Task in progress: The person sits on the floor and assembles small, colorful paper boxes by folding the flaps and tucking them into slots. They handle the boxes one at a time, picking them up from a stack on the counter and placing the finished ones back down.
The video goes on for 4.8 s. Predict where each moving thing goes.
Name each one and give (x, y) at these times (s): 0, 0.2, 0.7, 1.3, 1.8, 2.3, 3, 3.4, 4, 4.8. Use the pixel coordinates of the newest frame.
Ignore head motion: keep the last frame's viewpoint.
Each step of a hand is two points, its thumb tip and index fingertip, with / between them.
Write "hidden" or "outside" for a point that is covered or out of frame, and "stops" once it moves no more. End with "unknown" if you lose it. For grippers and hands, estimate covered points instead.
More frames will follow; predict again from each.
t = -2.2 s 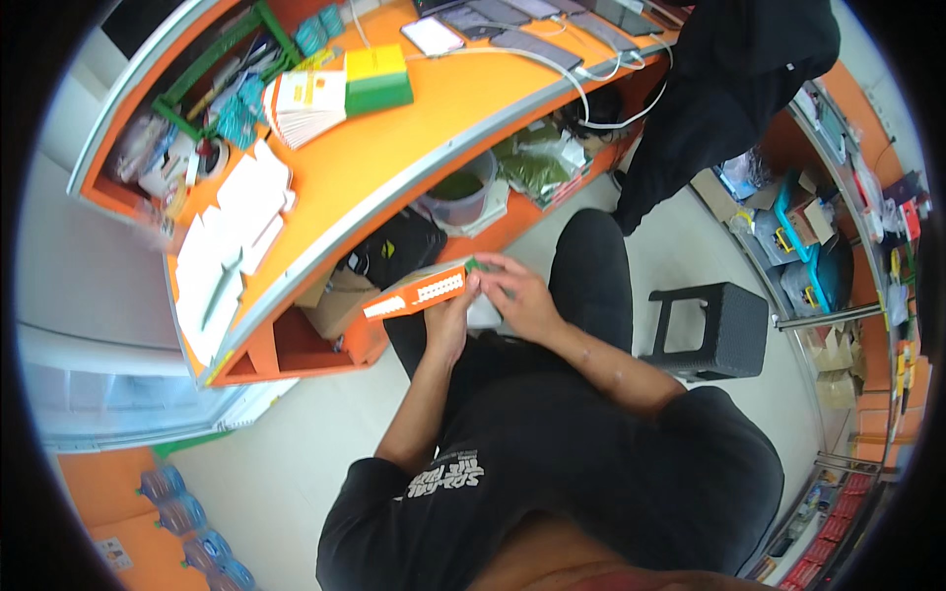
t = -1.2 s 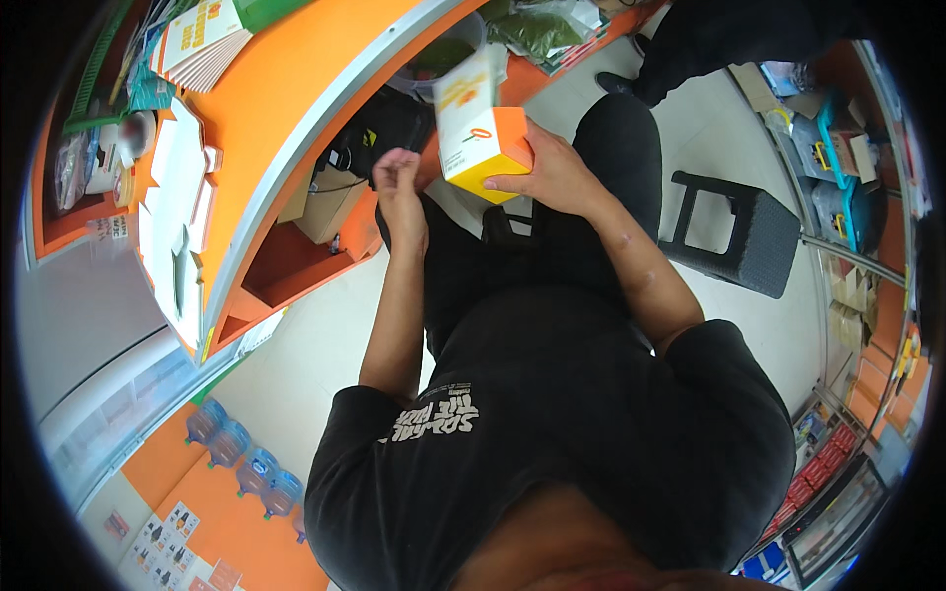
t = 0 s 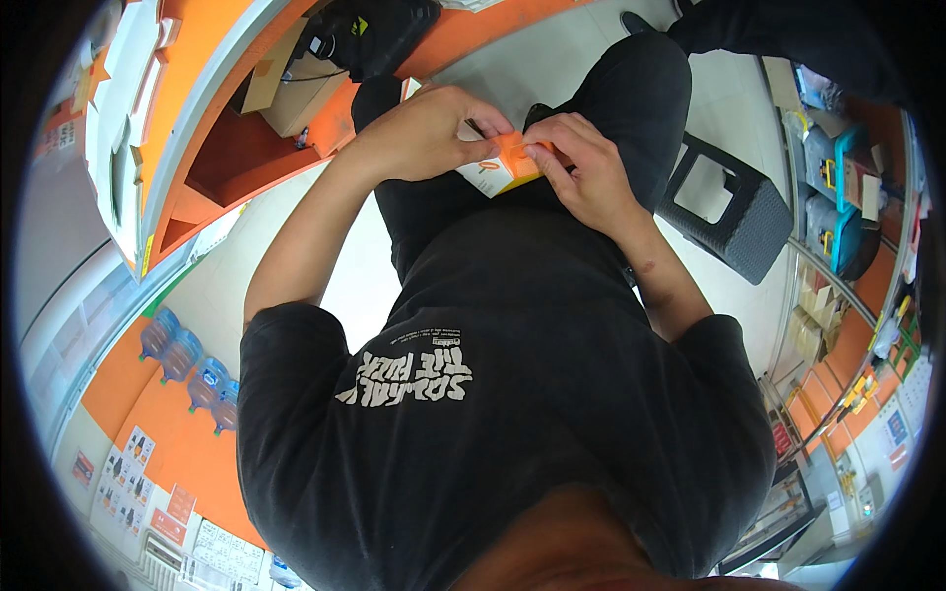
colorful paper food box: (488, 163) (487, 165) (474, 172) (501, 64) (497, 50) (508, 38) (516, 130) (456, 63) (440, 86) hidden
left hand: (497, 145)/(502, 132) (501, 150)/(513, 134) (497, 165)/(511, 150) (481, 157)/(443, 34) (436, 89)/(449, 34) (464, 96)/(451, 38) (399, 44)/(428, 44) outside outside unknown
right hand: (532, 151)/(530, 138) (534, 151)/(536, 142) (521, 161)/(526, 156) (543, 80)/(553, 74) (562, 8)/(544, 8) outside/(582, 4) outside/(532, 40) outside outside unknown

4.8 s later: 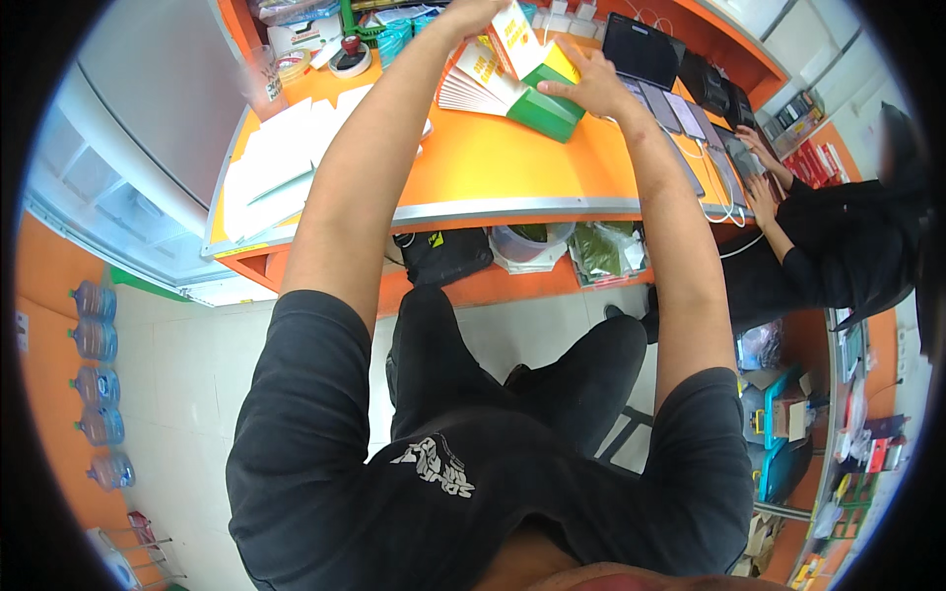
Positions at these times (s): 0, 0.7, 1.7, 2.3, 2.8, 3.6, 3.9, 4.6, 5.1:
colorful paper food box: (532, 52) (498, 89) (520, 105) (520, 105) (520, 105) (520, 105) hidden hidden hidden
colorful paper food box: (288, 155) (288, 155) (288, 155) (292, 152) (305, 168) (320, 141) (451, 285) (478, 338) (473, 307)
left hand: outside/(499, 6) (478, 89)/(490, 73) (278, 199)/(276, 168) (284, 177)/(276, 168) (293, 172)/(281, 175) (287, 211)/(240, 160) (407, 353)/(388, 314) (457, 318)/(452, 307) (466, 288)/(467, 279)
right hand: (537, 92)/(558, 41) (499, 107)/(525, 71) (516, 107)/(527, 68) (451, 104)/(448, 77) (291, 164)/(286, 155) (300, 110)/(294, 97) (452, 299)/(438, 286) (488, 322)/(492, 314) (486, 291)/(492, 285)

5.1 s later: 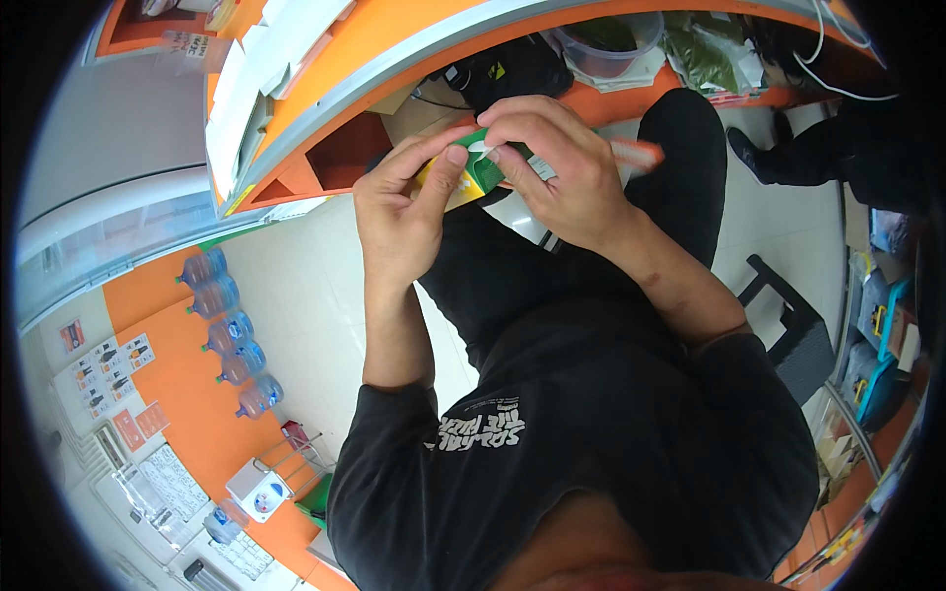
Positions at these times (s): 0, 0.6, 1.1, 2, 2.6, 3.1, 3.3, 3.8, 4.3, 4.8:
colorful paper food box: (510, 163) (516, 166) (539, 183) (537, 170) (487, 114) (497, 126) (489, 118) (471, 116) (477, 105) (501, 120)
left hand: (463, 152)/(469, 134) (490, 155)/(495, 146) (476, 164)/(482, 141) (471, 156)/(493, 135) (458, 120)/(448, 111) (503, 140)/(493, 124) (513, 141)/(505, 127) (507, 146)/(498, 130) (482, 113)/(484, 108) (552, 164)/(541, 130)
right hand: (497, 149)/(499, 139) (512, 161)/(517, 139) (537, 125)/(528, 111) (531, 102)/(539, 92) (523, 124)/(522, 109) (524, 128)/(524, 119) (528, 131)/(526, 118) (522, 146)/(515, 131) (506, 168)/(508, 135) (551, 107)/(550, 112)

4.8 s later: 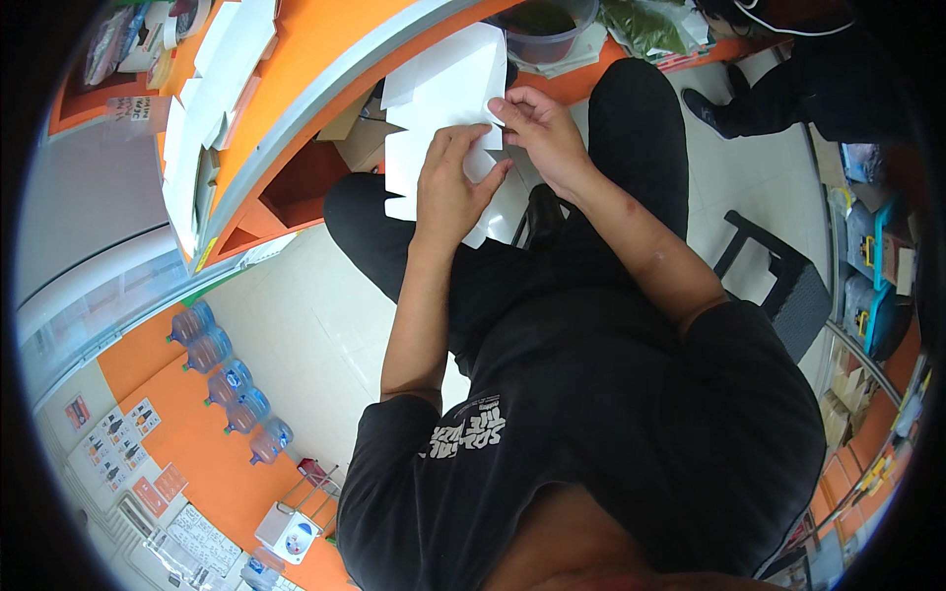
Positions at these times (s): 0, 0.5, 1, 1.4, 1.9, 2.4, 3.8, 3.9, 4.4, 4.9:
colorful paper food box: (443, 126) (454, 149) (447, 142) (460, 185) (442, 172) (441, 149) (415, 193) (405, 165) (464, 142) (452, 158)
left hand: (504, 161)/(486, 128) (480, 134)/(479, 126) (467, 131)/(470, 119) (399, 135)/(433, 124) (497, 155)/(475, 127) (443, 130)/(442, 127) (465, 154)/(453, 139) (473, 145)/(463, 131) (480, 165)/(473, 142) (439, 147)/(427, 131)
right hand: (493, 103)/(492, 108) (490, 125)/(492, 119) (490, 146)/(478, 128) (521, 146)/(496, 86) (485, 146)/(476, 115) (490, 118)/(492, 110) (486, 146)/(468, 134) (491, 154)/(470, 139) (483, 129)/(482, 106) (472, 127)/(469, 118)

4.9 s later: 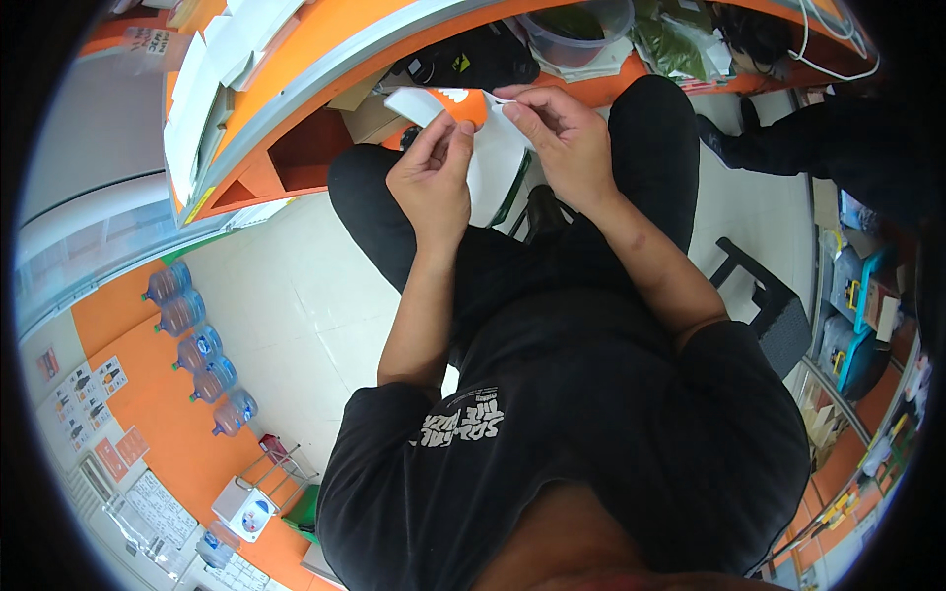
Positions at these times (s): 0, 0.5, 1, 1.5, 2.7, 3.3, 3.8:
colorful paper food box: (480, 140) (477, 162) (458, 143) (540, 198) (479, 105) stops
left hand: (469, 127)/(458, 110) (480, 127)/(478, 115) (479, 123)/(468, 102) (526, 197)/(526, 162) (471, 147)/(471, 125) (465, 143)/(465, 125) (467, 161)/(470, 140)
right hand: (508, 112)/(504, 104) (499, 112)/(492, 100) (492, 121)/(481, 109) (485, 127)/(477, 123) (492, 135)/(487, 123) (489, 138)/(481, 126) (488, 150)/(486, 137)

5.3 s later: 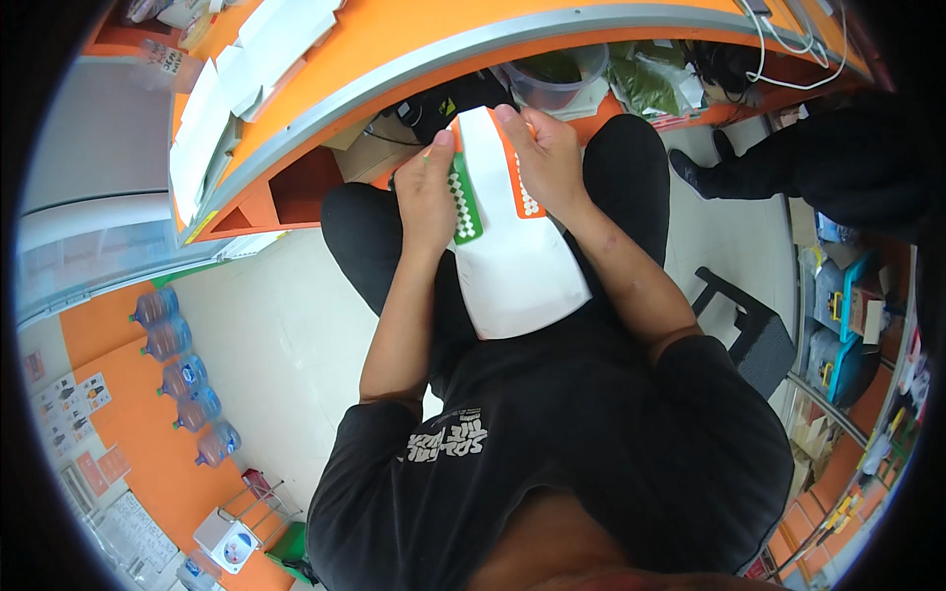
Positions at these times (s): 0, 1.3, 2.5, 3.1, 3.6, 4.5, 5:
colorful paper food box: (506, 222) outside outside outside outside hidden hidden
colorful paper food box: (236, 89) (236, 89) (236, 89) (236, 89) (244, 116) (466, 106) (465, 162)
right hand: (499, 111)/(514, 149) outside outside outside (205, 146)/(204, 132) (423, 223)/(417, 218) (468, 246)/(469, 241)

